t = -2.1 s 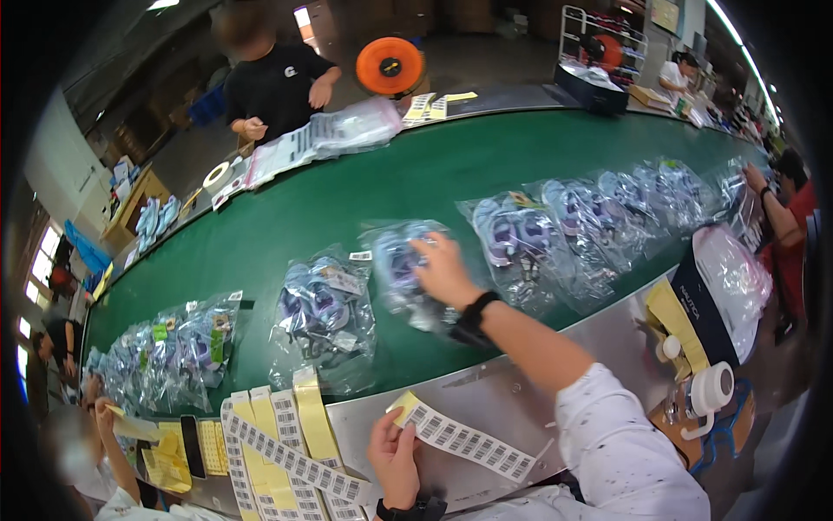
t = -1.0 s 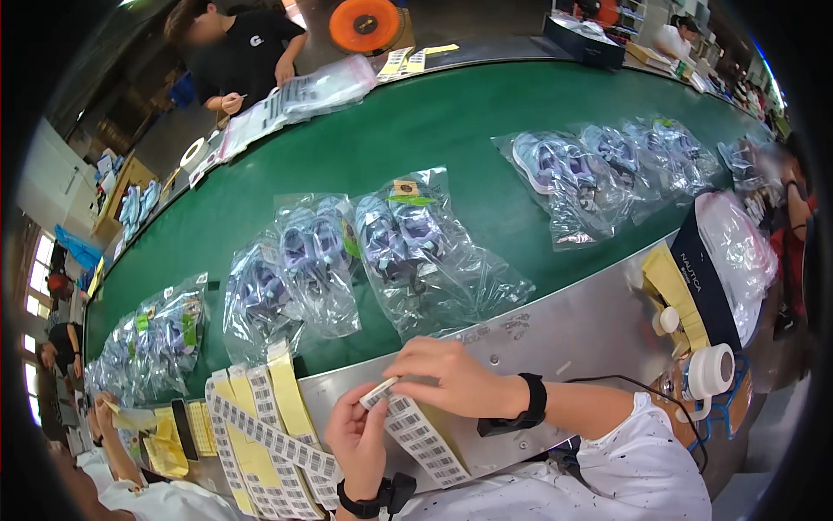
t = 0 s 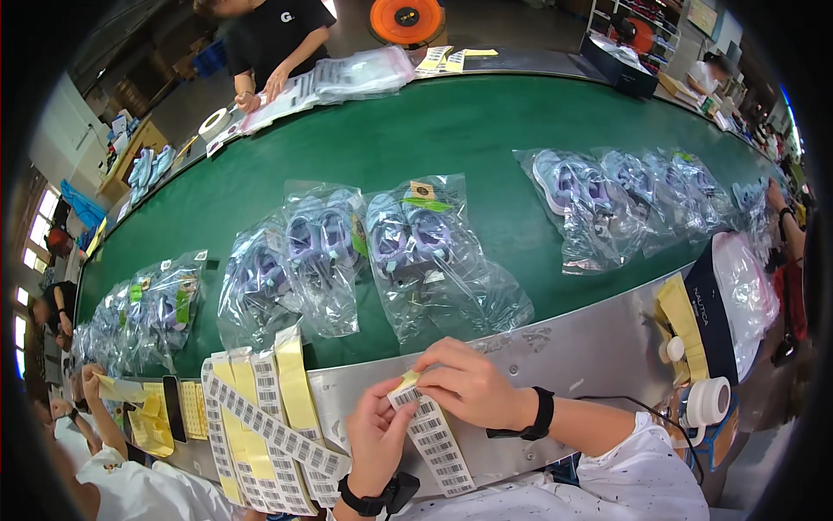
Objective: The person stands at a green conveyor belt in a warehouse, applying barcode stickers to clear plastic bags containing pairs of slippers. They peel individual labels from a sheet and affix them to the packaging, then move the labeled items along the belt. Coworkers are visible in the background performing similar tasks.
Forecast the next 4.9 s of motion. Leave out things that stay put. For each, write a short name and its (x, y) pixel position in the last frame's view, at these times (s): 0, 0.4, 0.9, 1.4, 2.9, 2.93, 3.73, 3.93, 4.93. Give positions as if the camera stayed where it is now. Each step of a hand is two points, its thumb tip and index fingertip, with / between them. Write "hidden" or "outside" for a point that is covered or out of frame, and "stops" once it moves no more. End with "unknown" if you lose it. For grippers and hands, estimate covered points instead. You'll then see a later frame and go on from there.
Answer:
barcode label strip with yellow backing: (433, 440) (443, 433) (450, 422) (450, 423) (475, 419) (473, 422) (464, 418) (458, 420) (469, 413)
bagged pair of blue slippers: (631, 190) (631, 190) (631, 190) (631, 190) (631, 190) (631, 190) (631, 190) (631, 190) (599, 203)
white barcode sticker: (405, 396) (455, 203) (445, 182) (403, 154) stops
white barcode sticker: hidden hidden hidden hidden (461, 385) (459, 385) (508, 154) (488, 152) (477, 167)
left hand: (414, 406)/(400, 381) (415, 406)/(393, 379) (421, 407)/(396, 383) (422, 407)/(397, 381) (441, 392)/(439, 377) (441, 392)/(440, 376) (432, 401)/(410, 378) (434, 405)/(413, 385) (437, 395)/(422, 375)
right hand: (426, 390)/(427, 383) (478, 207)/(480, 210) (446, 182)/(448, 181) (424, 237)/(418, 233) (472, 377)/(471, 368) (472, 378)/(472, 368) (501, 162)/(499, 168) (479, 160)/(476, 167) (584, 191)/(593, 172)

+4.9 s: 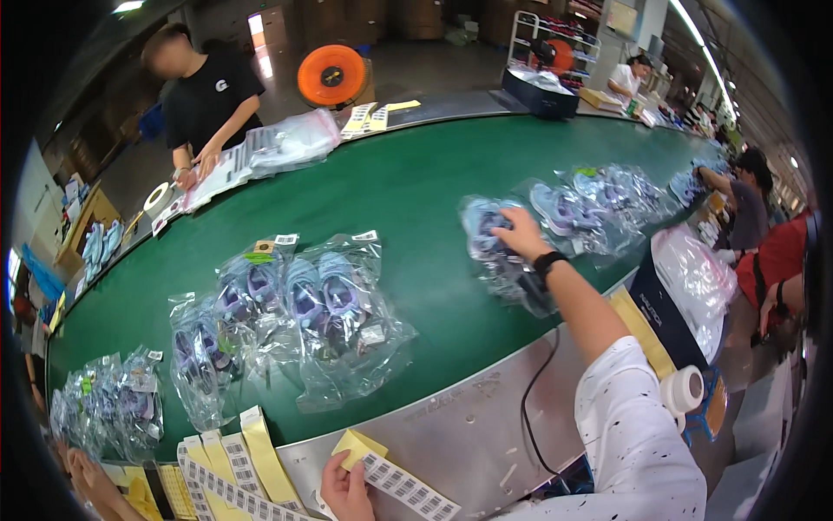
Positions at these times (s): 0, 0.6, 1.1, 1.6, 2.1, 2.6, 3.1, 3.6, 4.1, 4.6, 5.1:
barcode label strip with yellow backing: (397, 482) (420, 481) (428, 464) (418, 469) (415, 471) (426, 469) (430, 455) (430, 456) (446, 458) (448, 458) (462, 463)
bagged pair of blue slippers: (502, 245) (423, 277) stops
bagged pair of blue slippers: (568, 216) (568, 216) (568, 216) (568, 216) (568, 216) (568, 216) (541, 220) (456, 257) (458, 265) stops
white barcode sticker: hidden (382, 458) (433, 414) (448, 195) (447, 204) (432, 224) (430, 226) hidden hidden hidden hidden
left hand: (360, 469)/(343, 451) (386, 461)/(378, 446) (405, 461)/(378, 435) (380, 458)/(358, 436) (381, 463)/(362, 444) (389, 461)/(370, 443) (400, 450)/(369, 431) (395, 453)/(384, 439) (410, 450)/(402, 438) (411, 451)/(401, 438) (433, 443)/(410, 421)
right hand: (493, 232)/(500, 210) (408, 451)/(403, 442) (456, 423)/(454, 418) (440, 223)/(454, 194) (453, 200)/(455, 201) (436, 219)/(440, 221) (538, 183)/(538, 175) (452, 259)/(455, 225) (436, 438)/(432, 431) (440, 434)/(436, 427) (447, 429)/(448, 426)

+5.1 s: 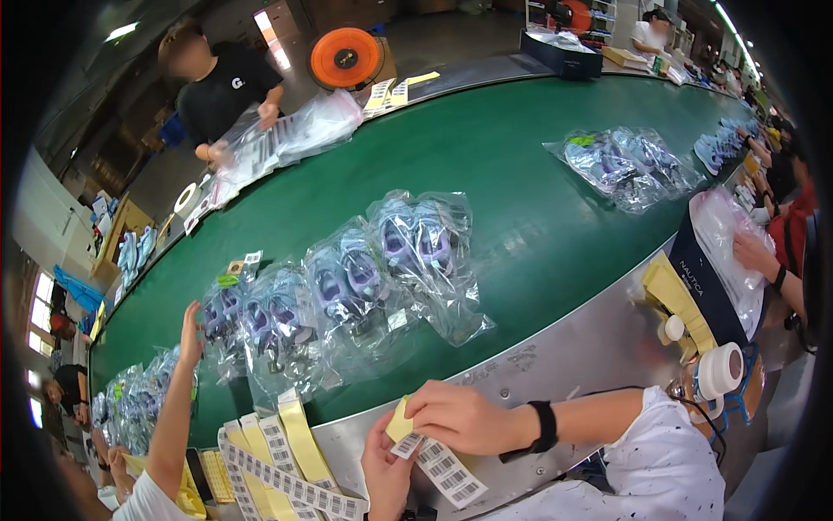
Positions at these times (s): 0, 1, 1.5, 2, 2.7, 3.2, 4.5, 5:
barcode label strip with yellow backing: (440, 462) (425, 451) (426, 443) (427, 443) (430, 431) (438, 436) (443, 436) (425, 420)
bagged pair of blue slippers: (604, 168) (604, 168) (592, 172) (441, 248) stops
bagged pair of blue slippers: (653, 162) (653, 162) (653, 162) (653, 162) (653, 162) (653, 162) (653, 162) (581, 181)
white barcode sticker: (406, 445) (445, 198) (436, 203) hidden hidden hidden hidden hidden
white barcode sticker: hidden hidden hidden (408, 426) (437, 341) (490, 176) (480, 205) hidden
left hand: (417, 437)/(397, 411) (402, 438)/(381, 418) (406, 437)/(376, 416) (406, 434)/(400, 424) (415, 438)/(391, 414) (413, 435)/(394, 412) (413, 431)/(396, 412) (426, 430)/(414, 412)
right hand: (421, 426)/(423, 423) (441, 208)/(455, 197) (593, 181)/(591, 176) (425, 418)/(417, 408) (464, 324)/(463, 322) (486, 201)/(493, 179) (489, 199)/(486, 193) unknown

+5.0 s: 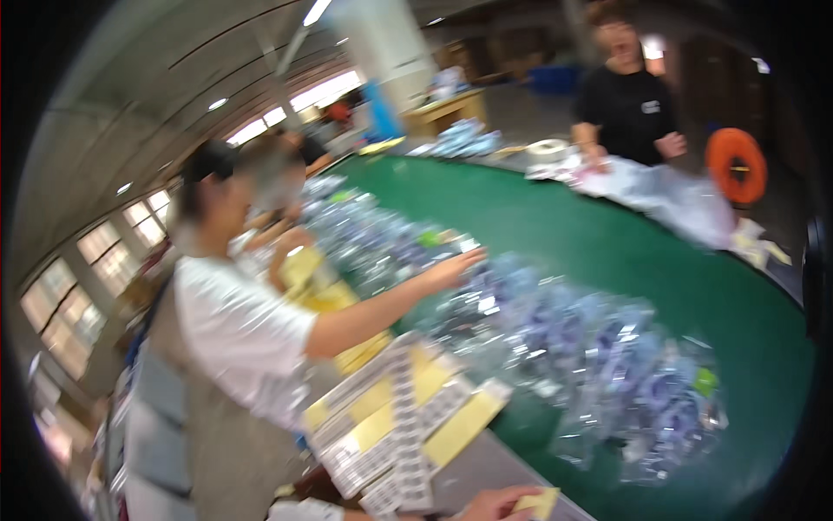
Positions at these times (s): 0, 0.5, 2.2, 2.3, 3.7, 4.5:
barcode label strip with yellow backing: (538, 504) hidden (536, 488) (543, 487) (505, 509) (508, 508)
bagged pair of blue slippers: hidden (745, 427) (685, 397) stops
white barcode sticker: hidden hidden hidden hidden (726, 357) (692, 350)
left hand: (528, 510)/(540, 492) (546, 500)/(553, 487) (504, 493)/(523, 470) (509, 487)/(527, 463) (487, 487)/(497, 470) (490, 479)/(497, 461)

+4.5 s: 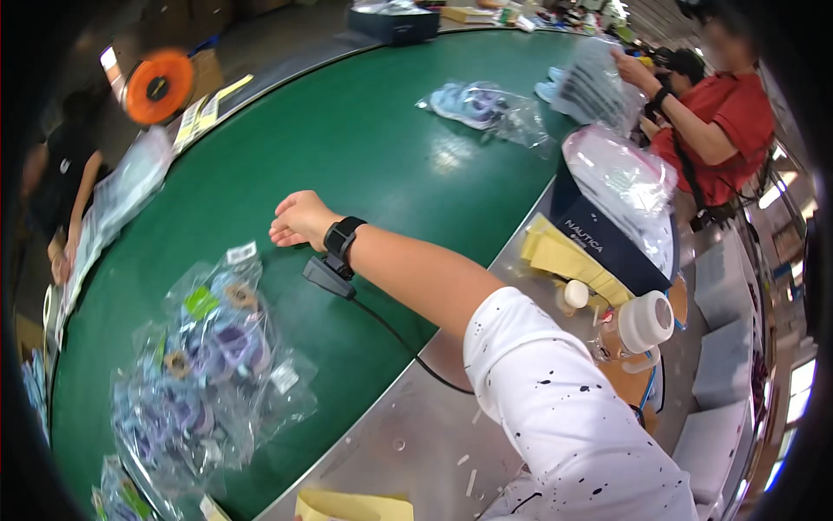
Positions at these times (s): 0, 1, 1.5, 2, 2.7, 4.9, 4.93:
barcode label strip with yellow backing: (351, 507) (362, 503) (332, 510) outside (364, 503) (340, 498) (325, 501)
bagged pair of blue slippers: (484, 111) (387, 207) (286, 354) (286, 354) (275, 320) (193, 385) (193, 385)
white barcode sticker: hidden hidden outside outside (277, 224) (193, 311) (193, 311)
left hand: outside/(298, 516) (342, 518)/(309, 507) (330, 517)/(311, 501) (348, 518)/(320, 502) (337, 508)/(306, 494) (337, 506)/(295, 488) (335, 511)/(289, 492)
right hand: (277, 220)/(280, 212) (378, 180)/(368, 169) (353, 507)/(356, 498) (360, 517)/(352, 513) (266, 254)/(291, 225) (280, 389)/(257, 367) (300, 416)/(275, 399)

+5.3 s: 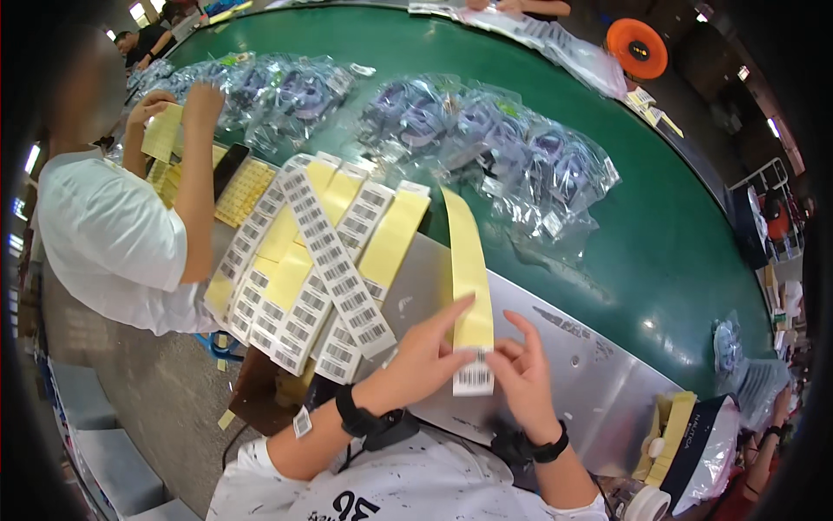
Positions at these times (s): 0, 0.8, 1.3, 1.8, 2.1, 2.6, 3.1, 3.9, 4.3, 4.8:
barcode label strip with yellow backing: (470, 297) (476, 295) (493, 318) (497, 300) (523, 290) (490, 280) (472, 284) (479, 287) stops
bagged pair of blue slippers: (729, 349) (729, 349) (729, 349) (729, 349) (729, 349) (723, 346) (689, 315) (549, 211) stops
white barcode sticker: hidden hidden (480, 373) (479, 362) (501, 353) (648, 301) (705, 271) (637, 214) (597, 198) (607, 202)
left hand: (470, 355)/(469, 299) (476, 360)/(482, 344) (470, 355)/(475, 347) (468, 343)/(470, 337) (487, 363)/(492, 332) (480, 349)/(478, 317) (466, 373)/(473, 337) (476, 373)/(481, 332) (475, 375)/(480, 334) (488, 374)/(489, 333)
right hand: (493, 359)/(503, 319) (492, 367)/(492, 355) (502, 376)/(506, 369) (502, 364)/(505, 362) (522, 362)/(526, 362) (705, 320)/(730, 320) (688, 297)/(706, 276) (640, 216)/(642, 218) (606, 203)/(609, 206) (625, 216)/(636, 208)

